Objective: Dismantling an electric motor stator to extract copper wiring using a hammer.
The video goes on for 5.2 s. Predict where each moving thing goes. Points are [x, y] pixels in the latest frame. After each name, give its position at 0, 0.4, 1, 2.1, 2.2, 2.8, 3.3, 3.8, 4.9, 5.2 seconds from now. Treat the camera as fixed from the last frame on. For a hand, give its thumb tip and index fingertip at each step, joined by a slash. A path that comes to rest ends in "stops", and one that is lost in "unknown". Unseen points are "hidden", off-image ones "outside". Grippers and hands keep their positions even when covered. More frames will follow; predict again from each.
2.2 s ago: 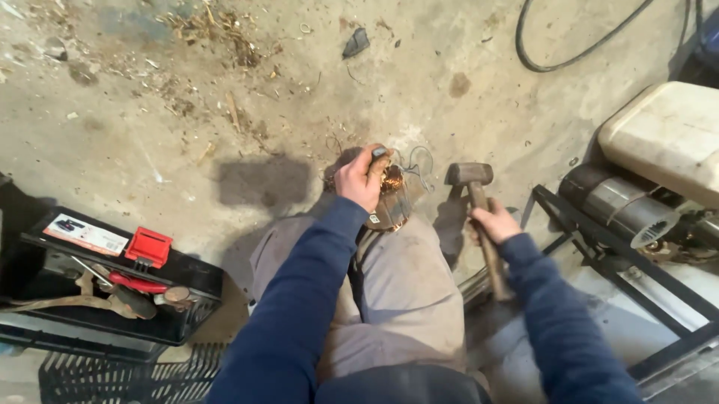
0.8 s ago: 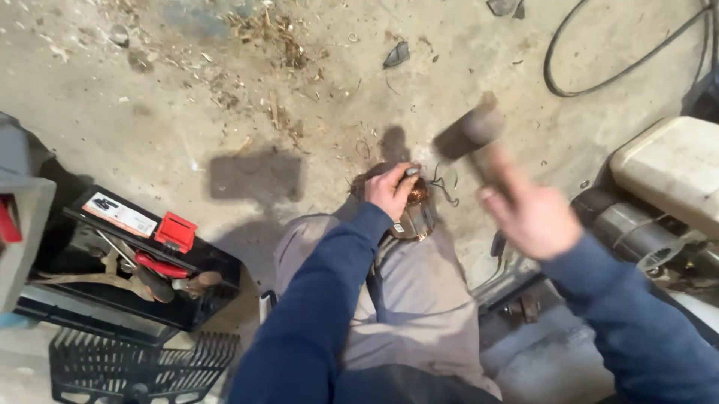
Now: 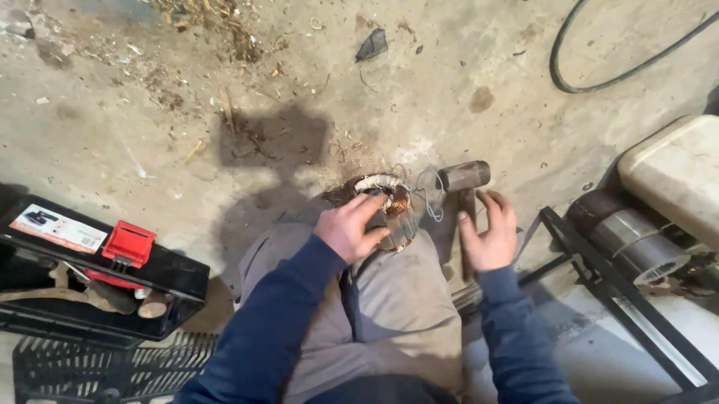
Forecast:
copper-wound motor stator: [383, 212] [379, 200] [384, 194] [395, 196] [395, 195] [378, 205] [371, 219] [363, 225] [358, 225] [357, 225]
small steel chisel: [376, 200] [383, 227] [323, 187] [372, 170] [372, 168] [366, 175] [359, 186] [329, 192] [347, 190] [347, 186]
left hand: [387, 234]/[384, 199] [380, 247]/[394, 208] [341, 200]/[340, 181] [389, 174]/[382, 161] [389, 170]/[380, 158] [379, 178]/[372, 168] [372, 192]/[363, 181] [347, 194]/[348, 186] [358, 195]/[356, 186] [358, 188]/[354, 179]
right hand: [454, 221]/[473, 192] [373, 234]/[398, 187] [373, 232]/[396, 185] [373, 227]/[399, 180] [374, 226]/[401, 181] [360, 233]/[390, 205] [363, 252]/[383, 204] [460, 208]/[474, 199] [447, 209]/[467, 196] [455, 223]/[465, 194]

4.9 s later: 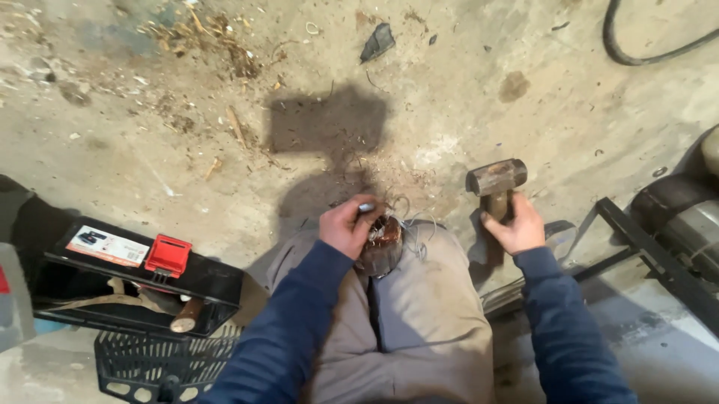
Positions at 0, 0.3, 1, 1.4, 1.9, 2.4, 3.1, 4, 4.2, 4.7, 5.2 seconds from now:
wooden-handled club hammer: [495, 202] [490, 223] [396, 259] [477, 245] [465, 249] [465, 250] [471, 240] [466, 237] [465, 240] [467, 238] [470, 236]
copper-wound motor stator: [379, 244] [378, 244] [378, 253] [362, 254] [363, 246] [368, 231] [378, 243] [374, 241] [375, 242] [376, 241] [380, 244]
small steel chisel: [366, 209] [366, 205] [343, 211] [330, 215] [357, 241] [365, 231] [379, 216] [372, 221] [374, 220] [343, 218] [363, 223]
left hand: [377, 213]/[375, 204] [377, 206]/[373, 197] [377, 214]/[375, 204] [346, 224]/[346, 212] [368, 273]/[367, 250] [388, 249]/[380, 237] [379, 224]/[388, 205] [372, 227]/[380, 211] [371, 226]/[379, 211] [352, 220]/[357, 211] [366, 224]/[374, 211]
right hand: [484, 217]/[507, 202] [483, 241]/[496, 208] [419, 280]/[436, 238] [472, 264]/[489, 232] [458, 265]/[471, 237] [453, 264]/[468, 235] [458, 262]/[471, 233] [460, 262]/[476, 232] [459, 264]/[477, 233] [461, 262]/[478, 234] [463, 257]/[475, 231]

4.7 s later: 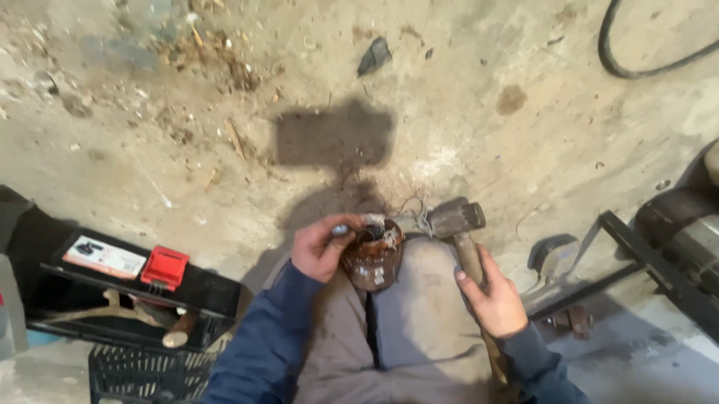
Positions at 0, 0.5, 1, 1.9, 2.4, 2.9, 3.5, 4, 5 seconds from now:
wooden-handled club hammer: [466, 251] [466, 252] [464, 249] [432, 270] [420, 246] [510, 241] [483, 224] stops
copper-wound motor stator: [373, 255] [378, 258] [380, 255] [370, 264] [377, 251] [362, 264] [366, 255] [369, 251] [378, 238]
small steel chisel: [340, 231] [360, 237] [376, 234] [376, 237] [351, 229] [322, 220] [360, 251] [381, 257] [360, 229]
left hand: [349, 233]/[355, 224] [364, 238]/[372, 225] [372, 242]/[383, 225] [371, 240]/[371, 224] [376, 239]/[380, 222] [341, 232]/[341, 218] [371, 267]/[355, 247] [380, 262]/[375, 239] [368, 234]/[376, 220]
right hand: [460, 277]/[477, 248] [462, 271]/[475, 244] [462, 273]/[477, 242] [445, 318]/[465, 282] [430, 309]/[449, 271] [494, 280]/[525, 238] [377, 312]/[401, 251] [400, 285]/[411, 235] [537, 93]/[515, 147]

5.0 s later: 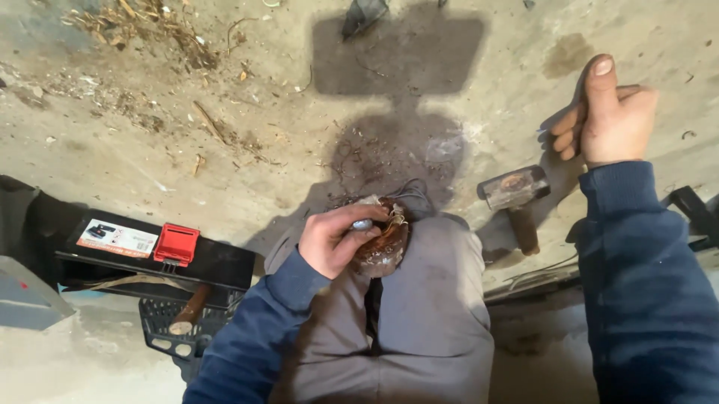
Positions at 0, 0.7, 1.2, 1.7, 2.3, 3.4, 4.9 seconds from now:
wooden-handled club hammer: [518, 206] [518, 206] [509, 218] [389, 286] [525, 357] [524, 224] [511, 232]
copper-wound motor stator: [379, 239] [377, 253] [367, 267] [369, 250] [364, 250] [375, 261] [373, 260]
small steel chisel: [362, 226] [367, 230] [361, 227] hidden hidden [369, 230] [327, 252]
left hand: [371, 231]/[379, 216] [370, 235]/[379, 222] [367, 233]/[369, 218] [378, 218]/[376, 203] [378, 219]/[372, 206] [381, 263]/[365, 232] [353, 256]/[339, 233]
right hand: [606, 57]/[567, 125] [586, 104]/[565, 140] [495, 246]/[517, 219] [404, 326]/[421, 286] [479, 400]/[528, 378] [505, 241]/[511, 236] [371, 231]/[376, 216]

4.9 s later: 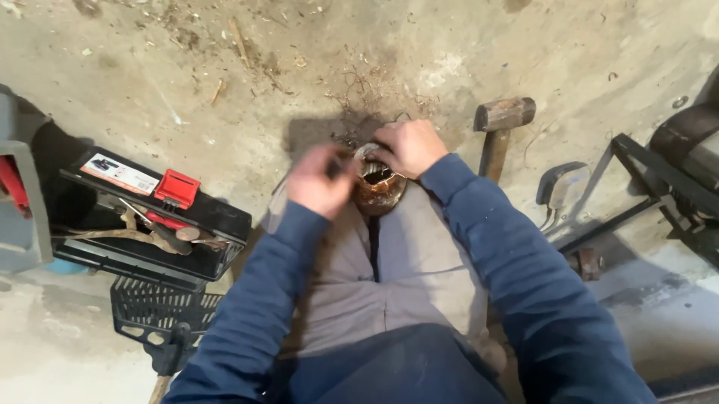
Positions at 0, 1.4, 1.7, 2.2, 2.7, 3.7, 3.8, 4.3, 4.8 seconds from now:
wooden-handled club hammer: [498, 139] [494, 142] [498, 145] [513, 146] [350, 144] [414, 134] [455, 130] [493, 153] [484, 147]
small steel chisel: [336, 167] [366, 160] [367, 165] [358, 131] [357, 131] [354, 132] [352, 135] [358, 158] [350, 144]
left hand: [361, 168]/[347, 151] [369, 164]/[376, 148] [368, 168]/[374, 150] [364, 137]/[363, 124] [358, 133]/[352, 129] [360, 138]/[354, 133] [358, 133]/[354, 128] [373, 184]/[361, 156] [400, 162]/[394, 163]
right hand: [375, 156]/[378, 143] [493, 162]/[494, 154] [505, 165]/[512, 157] [495, 176]/[503, 162] [392, 179]/[372, 111] [421, 179]/[438, 117] [447, 170]/[483, 106] [480, 177]/[509, 141] [471, 176]/[498, 138]

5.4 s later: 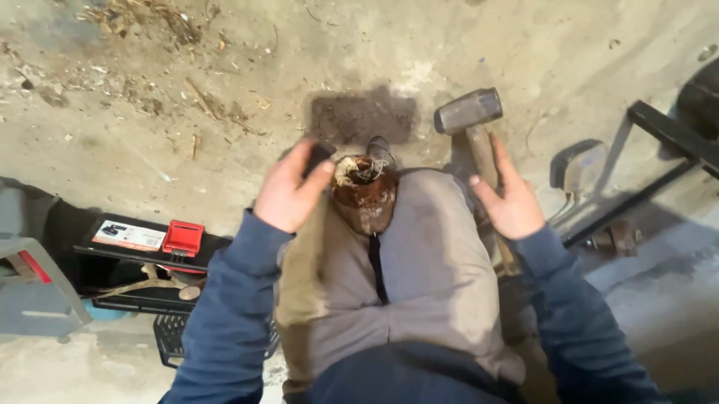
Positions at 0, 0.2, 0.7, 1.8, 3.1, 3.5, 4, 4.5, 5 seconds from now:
wooden-handled club hammer: [480, 148] [476, 145] [479, 141] [446, 167] [657, 233] [475, 156] [484, 153] [488, 148] [469, 154]
copper-wound motor stator: [365, 195] [365, 195] [362, 187] [365, 194] [371, 201] [362, 202] [361, 210] stops
small steel chisel: [320, 155] [320, 163] [346, 173] [357, 170] [364, 170] [309, 155] [339, 182] [340, 188] [333, 178]
left hand: [341, 173]/[329, 149] [323, 171]/[326, 150] [335, 180]/[349, 158] [354, 178]/[359, 159] [367, 176]/[361, 158] [321, 155]/[318, 146] [343, 199]/[331, 187] [347, 202]/[332, 190] [342, 189]/[331, 178]
right hand: [475, 181]/[498, 133] [475, 184]/[497, 133] [478, 183]/[500, 134] [452, 216]/[467, 158] [539, 256]/[657, 207] [472, 191]/[497, 141] [478, 184]/[498, 139] [481, 178]/[502, 136] [380, 240]/[374, 199]

